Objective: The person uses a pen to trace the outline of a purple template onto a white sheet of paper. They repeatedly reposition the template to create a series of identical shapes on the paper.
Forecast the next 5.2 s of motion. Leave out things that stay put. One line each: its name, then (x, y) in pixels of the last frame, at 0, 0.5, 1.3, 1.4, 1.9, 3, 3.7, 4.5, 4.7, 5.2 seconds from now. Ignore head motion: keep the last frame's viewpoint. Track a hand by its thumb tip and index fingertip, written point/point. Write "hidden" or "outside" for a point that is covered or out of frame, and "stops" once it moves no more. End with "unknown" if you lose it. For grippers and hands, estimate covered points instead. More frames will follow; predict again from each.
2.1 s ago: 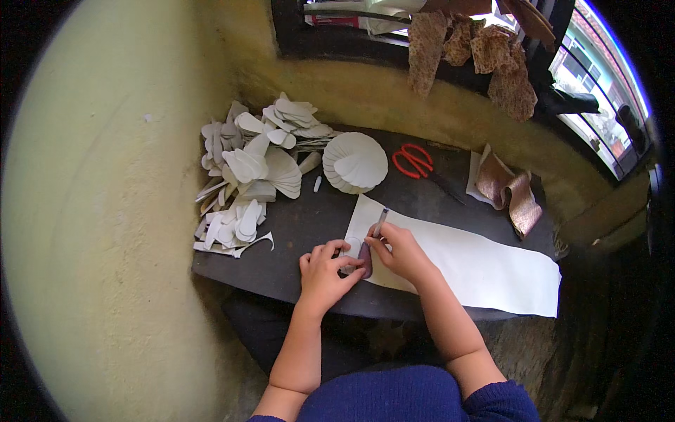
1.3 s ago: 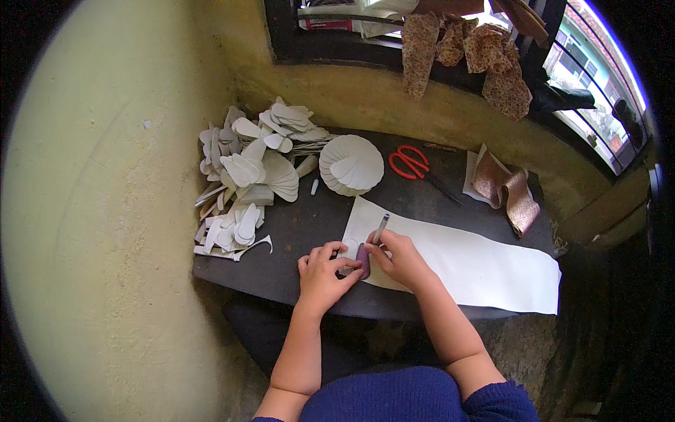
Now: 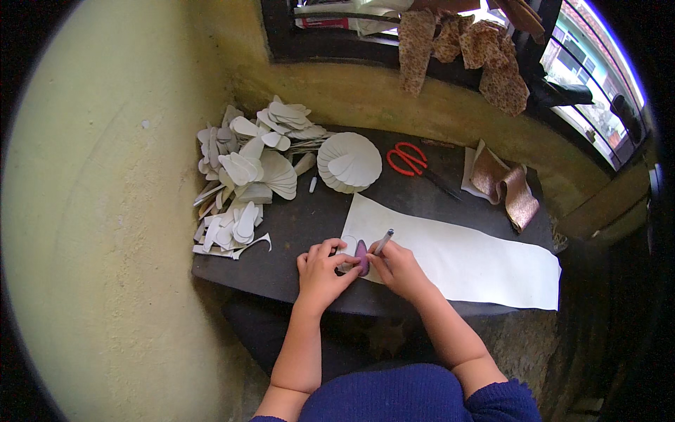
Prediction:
grey pen: (383, 243) (385, 251) (382, 263) (382, 263) (387, 255) (390, 255) (384, 268) (385, 269) (389, 280) (397, 293)
right hand: (370, 259)/(373, 252) (371, 263)/(374, 259) (366, 275)/(370, 268) (365, 276)/(370, 269) (370, 266)/(375, 262) (372, 265)/(377, 261) (365, 279)/(369, 273) (366, 279)/(370, 273) (366, 283)/(369, 275) (374, 289)/(373, 284)

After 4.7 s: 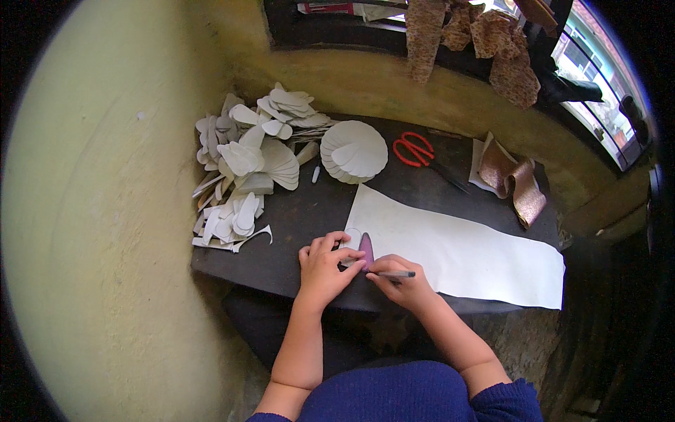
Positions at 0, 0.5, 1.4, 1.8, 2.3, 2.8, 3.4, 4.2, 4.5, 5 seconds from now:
grey pen: (393, 274) (401, 288) (402, 287) (403, 287) (399, 295) (396, 298) (397, 298) (400, 221) (366, 232) (356, 245)
right hand: (369, 277)/(373, 270) (377, 284)/(377, 278) (377, 284)/(379, 278) (377, 283)/(382, 276) (375, 286)/(378, 281) (374, 289)/(372, 282) (375, 288)/(374, 282) (378, 244)/(380, 234) (366, 262)/(362, 252) (362, 269)/(354, 259)

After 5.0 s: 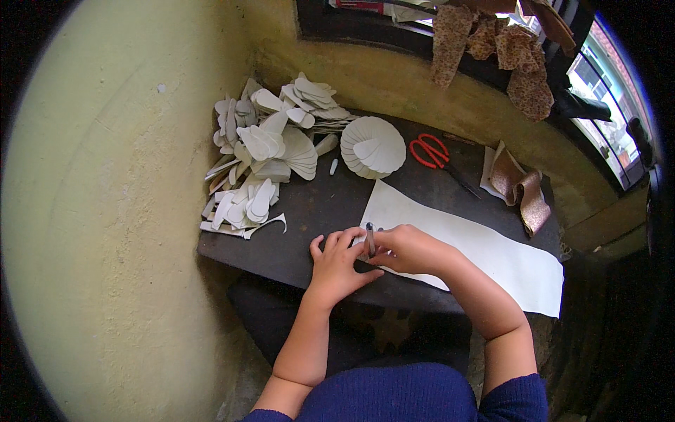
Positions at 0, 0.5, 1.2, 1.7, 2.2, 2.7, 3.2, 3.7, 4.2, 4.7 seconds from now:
grey pen: (370, 239) (367, 246) (373, 230) (363, 239) (366, 233) (369, 232) (374, 228) (377, 226) (385, 218) (385, 218)
left hand: (378, 275)/(369, 248) (379, 275)/(369, 252) (377, 267)/(366, 233) (380, 271)/(354, 226) stops
right hand: (375, 264)/(368, 253) (375, 264)/(370, 255) (377, 256)/(371, 245) (373, 261)/(367, 250) (372, 259)/(369, 248) (374, 258)/(370, 248) (374, 255)/(370, 243) (375, 253)/(370, 240) (377, 245)/(375, 232) (377, 244)/(376, 230)

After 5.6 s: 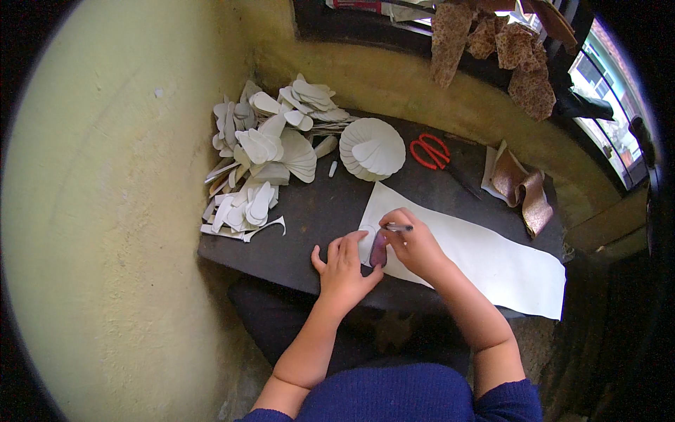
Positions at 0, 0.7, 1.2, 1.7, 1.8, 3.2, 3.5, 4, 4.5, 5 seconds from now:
grey pen: (395, 228) (404, 231) (394, 246) (422, 231) (421, 236) (410, 250) stops
purple petal-shaped template: (379, 251) (373, 250) (377, 251) (394, 225) (393, 233) (391, 255) stops
left hand: (378, 270)/(362, 235) (376, 271)/(367, 254) (378, 265)/(381, 244) (383, 224)/(384, 211) (387, 227)/(389, 216) (375, 250)/(383, 240) (380, 253)/(383, 240) (381, 252)/(383, 241) (381, 252)/(384, 242) (374, 247)/(381, 239)
right hand: (385, 234)/(383, 223) (389, 226)/(387, 215) (386, 254)/(379, 236) (399, 233)/(403, 218) (398, 239)/(403, 224) (398, 272)/(397, 241) stops

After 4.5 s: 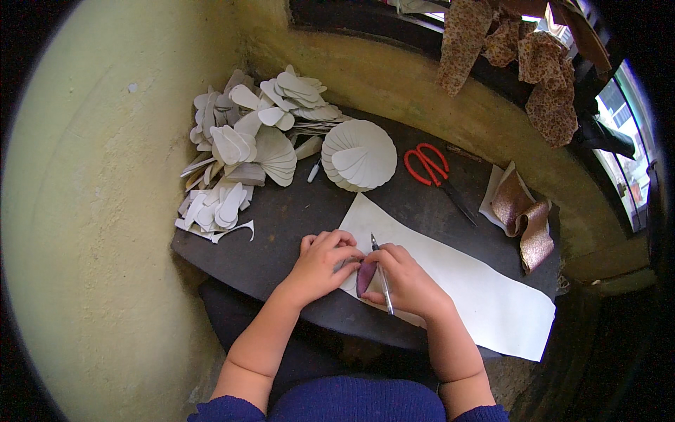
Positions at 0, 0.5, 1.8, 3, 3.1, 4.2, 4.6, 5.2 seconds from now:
grey pen: (382, 273) (381, 274) (384, 266) (403, 240) (404, 241) (404, 243) (402, 245) (399, 249)
left hand: (356, 269)/(360, 258) (349, 262)/(357, 255) (354, 285)/(360, 270) (357, 287)/(359, 274) stops
right hand: (368, 297)/(369, 261) (367, 297)/(370, 261) (369, 290)/(371, 255) (376, 252)/(380, 248) (376, 252)/(379, 248) (377, 254)/(381, 250) stops

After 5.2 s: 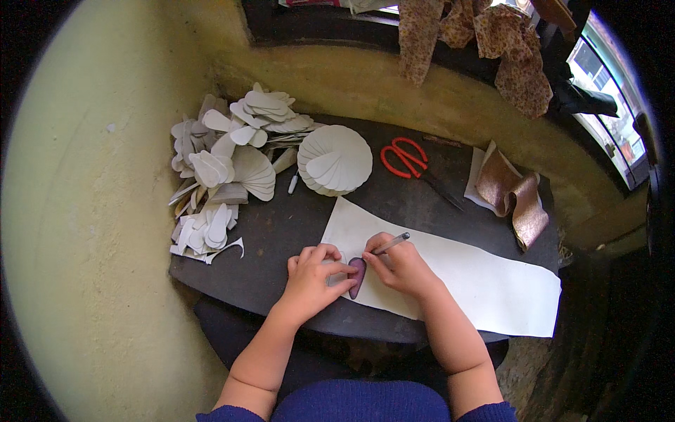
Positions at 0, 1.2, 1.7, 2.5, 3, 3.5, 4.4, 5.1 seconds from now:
grey pen: (387, 246) (385, 248) (384, 248) (398, 251) (392, 257) (398, 256) (392, 265) (386, 272)
right hand: (367, 258)/(370, 252) (368, 264)/(372, 260) (366, 265)/(373, 261) (374, 263)/(382, 261) (367, 271)/(374, 269) (370, 264)/(377, 262) (366, 276)/(373, 274) (361, 284)/(367, 280)

